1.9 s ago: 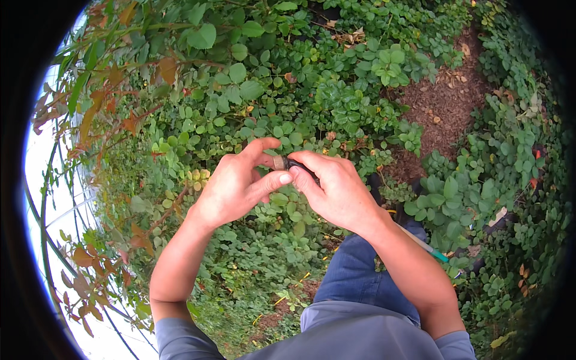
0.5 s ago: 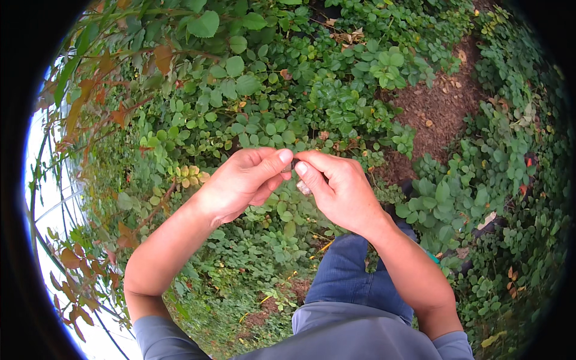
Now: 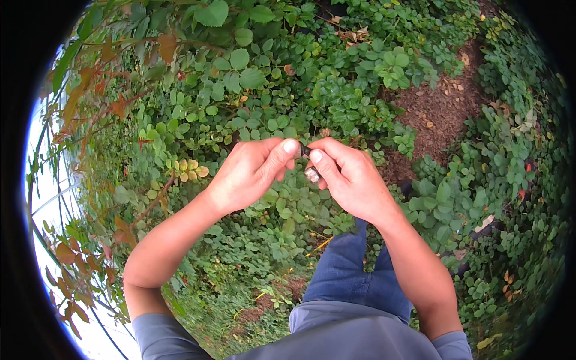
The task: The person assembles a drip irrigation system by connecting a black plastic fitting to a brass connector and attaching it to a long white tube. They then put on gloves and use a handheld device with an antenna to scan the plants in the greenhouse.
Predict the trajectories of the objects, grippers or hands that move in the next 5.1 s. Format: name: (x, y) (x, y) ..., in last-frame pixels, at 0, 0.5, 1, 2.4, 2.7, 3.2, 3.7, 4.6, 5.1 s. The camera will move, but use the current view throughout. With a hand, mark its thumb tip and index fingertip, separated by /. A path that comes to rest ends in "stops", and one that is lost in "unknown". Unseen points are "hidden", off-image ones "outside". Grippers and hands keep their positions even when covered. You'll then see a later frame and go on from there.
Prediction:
long spray wand with black and brass head and green grip: (304, 151) (301, 163) (333, 142) (354, 133) (360, 130) (369, 127) (371, 125) (381, 119) (380, 124)
silver metal nozzle cap: (312, 175) (307, 186) (327, 158) (340, 147) (348, 143) (356, 139) (349, 138) (346, 145) (342, 143)
left hand: (300, 153)/(282, 163) (293, 158)/(283, 175) (335, 170)/(322, 148) (332, 143)/(338, 147) (347, 142)/(345, 138) (357, 144)/(352, 138) (342, 126)/(354, 142) (370, 139)/(372, 125) (356, 143)/(365, 130)
right hand: (310, 153)/(308, 156) (304, 165)/(300, 164) (335, 154)/(336, 165) (357, 152)/(354, 148) (361, 148)/(356, 145) (368, 145)/(363, 141) (371, 143)/(365, 140) (382, 133)/(373, 138) (379, 141)/(372, 141)

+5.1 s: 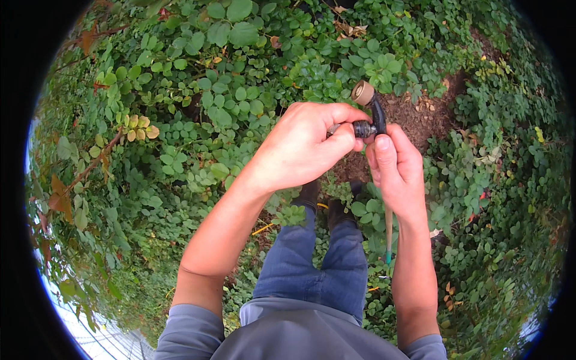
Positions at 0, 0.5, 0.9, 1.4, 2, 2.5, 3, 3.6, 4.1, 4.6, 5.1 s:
long spray wand with black and brass head and green grip: (380, 121) (373, 120) (377, 120) (393, 117) (402, 154) (387, 192) (367, 118) (359, 120) stops
small black plastic nozzle insert: (356, 129) (352, 128) (355, 129) (371, 125) (394, 135) (369, 124) (352, 128) (347, 133) (350, 138) (347, 134) (345, 130)
left hand: (351, 132)/(360, 122) (347, 137)/(359, 116) (342, 131)/(356, 110) (361, 118)/(379, 115) (344, 114)/(365, 103) (375, 136)/(368, 124) (350, 140)/(349, 127) (346, 141)/(347, 126) (339, 151)/(326, 141) (336, 145)/(325, 137) (343, 144)/(347, 125)
right hand: (375, 137)/(363, 135) (366, 139)/(360, 133) (369, 139)/(364, 132) (392, 128)/(375, 139) (413, 125)/(384, 146) (388, 122)/(367, 141) (367, 127)/(355, 145) (359, 132)/(349, 149) (364, 135)/(351, 151) (356, 134)/(346, 152) (358, 134)/(351, 147)

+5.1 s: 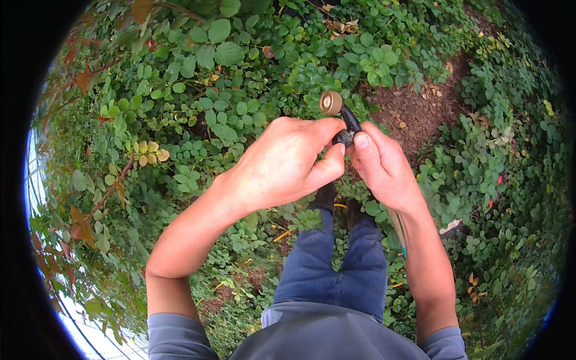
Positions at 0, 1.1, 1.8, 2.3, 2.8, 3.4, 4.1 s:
long spray wand with black and brass head and green grip: (352, 122) (385, 108) (389, 151) (393, 151) (393, 152) (396, 156) (397, 158)
small black plastic nozzle insert: (337, 138) (346, 114) (368, 81) (375, 80) (377, 78) (380, 78) hidden
left hand: (337, 153)/(340, 132) (343, 118)/(359, 103) (372, 86)/(374, 73) (370, 79)/(377, 75) (370, 78)/(379, 74) (372, 79)/(378, 77) (378, 87)/(384, 85)
right hand: (353, 138)/(349, 151) (379, 125)/(380, 124) (371, 87)/(381, 94) (378, 82)/(385, 93) (381, 81)/(384, 95) (381, 83)/(387, 91) (385, 85)/(391, 95)

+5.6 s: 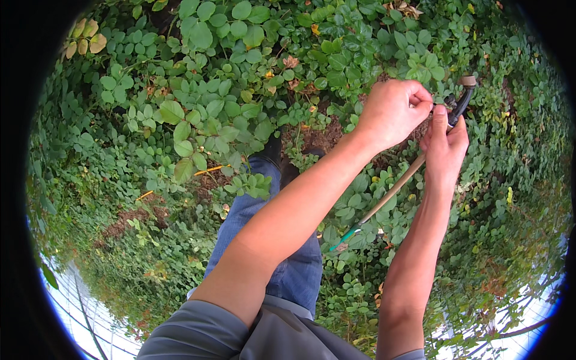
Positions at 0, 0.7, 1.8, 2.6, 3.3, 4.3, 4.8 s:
long spray wand with black and brass head and green grip: (401, 181) (404, 173) (367, 172) (324, 174) (318, 145) (365, 152) (398, 152)
left hand: (429, 106)/(426, 103) (401, 107)/(405, 99) (370, 29)/(388, 38) outside/(379, 7) (377, 39)/(401, 47) (387, 56)/(405, 63) (413, 72)/(423, 70)
right hand: (438, 106)/(433, 114) (427, 107)/(423, 113) (383, 208)/(391, 197) (309, 242)/(306, 243) (311, 243)/(308, 246) (351, 249)/(350, 249) (385, 167)/(374, 165)

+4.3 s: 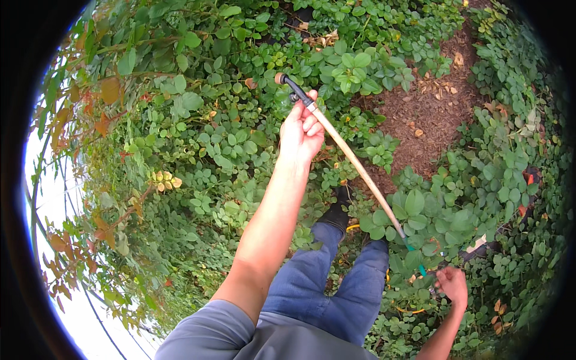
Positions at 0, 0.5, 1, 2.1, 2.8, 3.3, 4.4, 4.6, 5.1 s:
long spray wand with black and brass head and green grip: (362, 171) (365, 151) (391, 146) (399, 143) (397, 142) (378, 143) (395, 140) (388, 147) (383, 186)
small black plastic nozzle insert: hidden (315, 90) (328, 78) (335, 78) (342, 72) (335, 72) (324, 77) (311, 82) (285, 79)
left hand: (298, 101)/(311, 91) (309, 93)/(317, 84) (320, 80)/(330, 71) (337, 82)/(332, 69) (341, 80)/(345, 69) (328, 72)/(335, 68) (323, 78)/(332, 71) (313, 84)/(318, 71) (276, 81)/(283, 72)
right hand: (437, 275)/(438, 276) (378, 171)/(378, 177) (389, 164)/(386, 171) (395, 163)/(392, 171) (393, 163)/(392, 170) (392, 165)/(390, 173) (393, 162)/(390, 173) (386, 163)/(380, 176) (405, 221)/(404, 216)

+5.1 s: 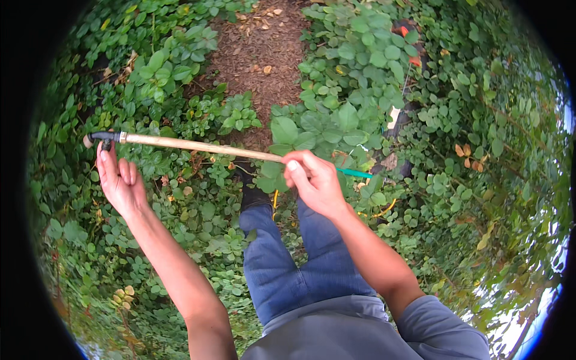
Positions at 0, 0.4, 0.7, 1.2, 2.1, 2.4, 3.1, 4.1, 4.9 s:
long spray wand with black and brass head and green grip: (243, 153) (272, 157) (272, 158) (264, 156) (131, 145) (124, 164) (125, 168) (118, 176) (115, 178)
small black plastic nozzle insert: (106, 145) (83, 141) (67, 139) (83, 143) (107, 179) (103, 202) (104, 206) (104, 210) (103, 211)
left hand: (101, 155)/(102, 141) (82, 153)/(87, 136) (67, 147)/(72, 131) (78, 147)/(82, 133) (112, 186)/(101, 169) (109, 206)/(98, 199) (111, 213)/(96, 205) (114, 220)/(97, 210) (111, 222)/(96, 210)
right hand: (292, 163)/(288, 159) (383, 188)/(386, 188) (376, 184)/(379, 185) (383, 180)/(386, 179) (135, 165)/(146, 154) (127, 177)/(142, 178) (131, 183)/(142, 179) (124, 199)/(131, 186) (121, 203)/(133, 186)

